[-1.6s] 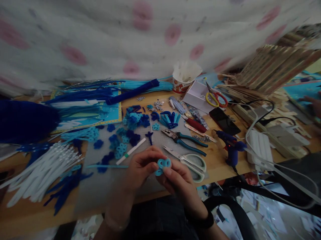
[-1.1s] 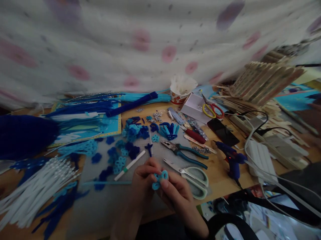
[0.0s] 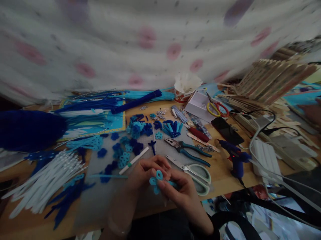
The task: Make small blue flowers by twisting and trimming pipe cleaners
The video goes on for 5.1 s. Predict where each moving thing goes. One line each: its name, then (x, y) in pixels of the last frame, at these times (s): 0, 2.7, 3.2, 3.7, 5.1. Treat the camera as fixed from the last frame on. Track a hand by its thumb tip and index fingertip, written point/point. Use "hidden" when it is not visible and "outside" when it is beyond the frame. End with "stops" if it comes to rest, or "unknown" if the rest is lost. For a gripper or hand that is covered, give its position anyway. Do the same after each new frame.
light blue pipe cleaner flower: (156, 181) (155, 156) (157, 152) (162, 165) (164, 182)
left hand: (159, 171)/(165, 176) (154, 150)/(156, 153) (151, 142)/(156, 151) (160, 161)/(163, 164) (160, 182)/(158, 181)
right hand: (156, 179)/(163, 191) (154, 158)/(153, 163) (159, 154)/(159, 164) (161, 172)/(156, 176) (162, 183)/(162, 198)

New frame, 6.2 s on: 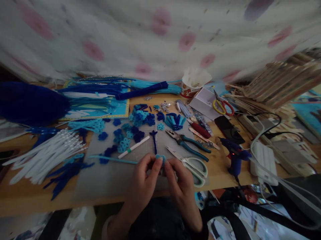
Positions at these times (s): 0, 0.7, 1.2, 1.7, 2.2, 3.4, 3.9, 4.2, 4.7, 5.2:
light blue pipe cleaner flower: (160, 159) (163, 161) (162, 164) (162, 159) (159, 159) (147, 143) (155, 146) (138, 136) (159, 140) (151, 139)
white-handled scissors: (186, 163) (186, 163) (186, 163) (186, 163) (186, 163) (187, 163) (187, 164) (190, 162) (195, 162) (195, 163)
left hand: (160, 156)/(161, 167) (163, 161)/(163, 166) (162, 166)/(162, 173) (164, 160)/(161, 173) (162, 158)/(157, 171) (166, 152)/(151, 154) (180, 155)/(165, 158) (164, 142)/(146, 147) (179, 156)/(164, 154) (175, 147)/(160, 149)
right hand: (166, 163)/(162, 174) (165, 158)/(167, 174) (165, 156)/(170, 176) (165, 158)/(166, 172) (165, 157)/(163, 165) (195, 171)/(196, 171) (189, 172)/(195, 169) (193, 170)/(199, 168) (198, 169)/(204, 168) (197, 169)/(200, 168)

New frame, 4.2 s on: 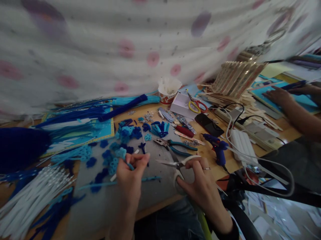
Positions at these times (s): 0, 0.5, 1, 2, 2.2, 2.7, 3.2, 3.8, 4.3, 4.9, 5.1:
light blue pipe cleaner flower: (122, 155) (143, 153) (136, 154) (156, 157) (156, 164) (151, 167) (150, 168) (153, 165) (157, 170) (154, 160) (155, 164)
white-handled scissors: (179, 165) (182, 164) (182, 165) (180, 151) (173, 151) (166, 159) (167, 161) (169, 158) (172, 159) (172, 156) (175, 153)
left hand: (148, 154)/(132, 163) (164, 163)/(150, 165) (160, 155)/(146, 161) (152, 157)/(154, 168) (151, 163)/(156, 171) (153, 167)/(154, 172) (150, 165)/(149, 169) (152, 165)/(155, 168) (159, 170)/(157, 176) (153, 163)/(152, 165) (154, 166)/(152, 166)
right hand: (183, 171)/(185, 169) (186, 170)/(189, 168) (184, 170)/(186, 169) (169, 159)/(171, 150) (158, 160)/(163, 149) (151, 172)/(157, 160) (151, 175)/(158, 160) (155, 168)/(162, 157) (158, 167)/(163, 157) (155, 164)/(163, 154) (159, 160)/(166, 152)

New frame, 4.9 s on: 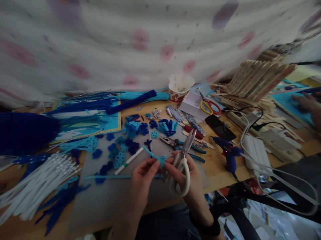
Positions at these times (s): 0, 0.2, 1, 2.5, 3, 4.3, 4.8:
light blue pipe cleaner flower: (161, 160) (162, 164) (167, 174) (158, 169) (148, 160) stops
white-handled scissors: (183, 157) (186, 155) (188, 145) (178, 161) (177, 178) (172, 179) (174, 178)
left hand: (160, 162)/(159, 165) (161, 165)/(159, 165) (166, 169)/(164, 171) (159, 170)/(154, 165) (147, 163)/(141, 161) stops
right hand: (164, 164)/(172, 155) (168, 160)/(175, 153) (171, 153)/(178, 144) (159, 169)/(167, 158) (164, 186)/(167, 171) (163, 196)/(167, 177) (164, 197)/(167, 173)

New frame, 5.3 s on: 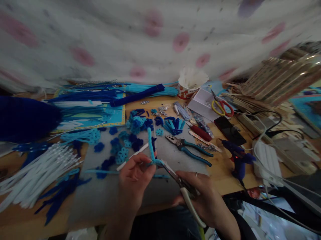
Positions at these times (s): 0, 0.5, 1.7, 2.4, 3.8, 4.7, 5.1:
light blue pipe cleaner flower: (156, 162) (155, 163) (155, 169) (156, 168) (161, 172) (161, 170) (162, 169)
white-handled scissors: (181, 184) (181, 185) (182, 187) (183, 185) (189, 186) (189, 184) (189, 182)
left hand: (154, 164)/(147, 163) (153, 163)/(148, 163) (156, 165)/(154, 163) (157, 164)/(155, 162) (163, 167)/(160, 168) stops
right hand: (169, 197)/(171, 180) (170, 203)/(172, 181) (173, 206)/(180, 198) (176, 195)/(181, 192) (183, 202)/(188, 196) (184, 201)/(183, 187) (185, 198)/(184, 185)

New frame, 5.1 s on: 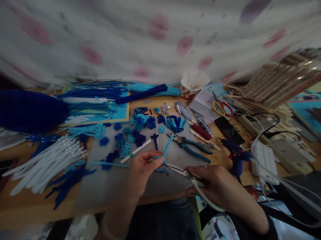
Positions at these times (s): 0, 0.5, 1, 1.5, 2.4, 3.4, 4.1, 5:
light blue pipe cleaner flower: (164, 161) (165, 162) (165, 162) (160, 152) (168, 158) (171, 160) (170, 157) (170, 158)
left hand: (166, 158)/(162, 158) (166, 159)/(163, 158) (166, 159)/(163, 158) (160, 151)/(158, 150) (170, 155)/(164, 157) (171, 159)/(164, 160) (171, 155)/(164, 157) (173, 157)/(165, 158)
right hand: (185, 188)/(184, 178) (186, 192)/(182, 174) (188, 190)/(186, 176) (186, 188)/(185, 170) (173, 191)/(170, 167) (189, 196)/(175, 182) (196, 193)/(179, 175) (179, 181)/(182, 166)

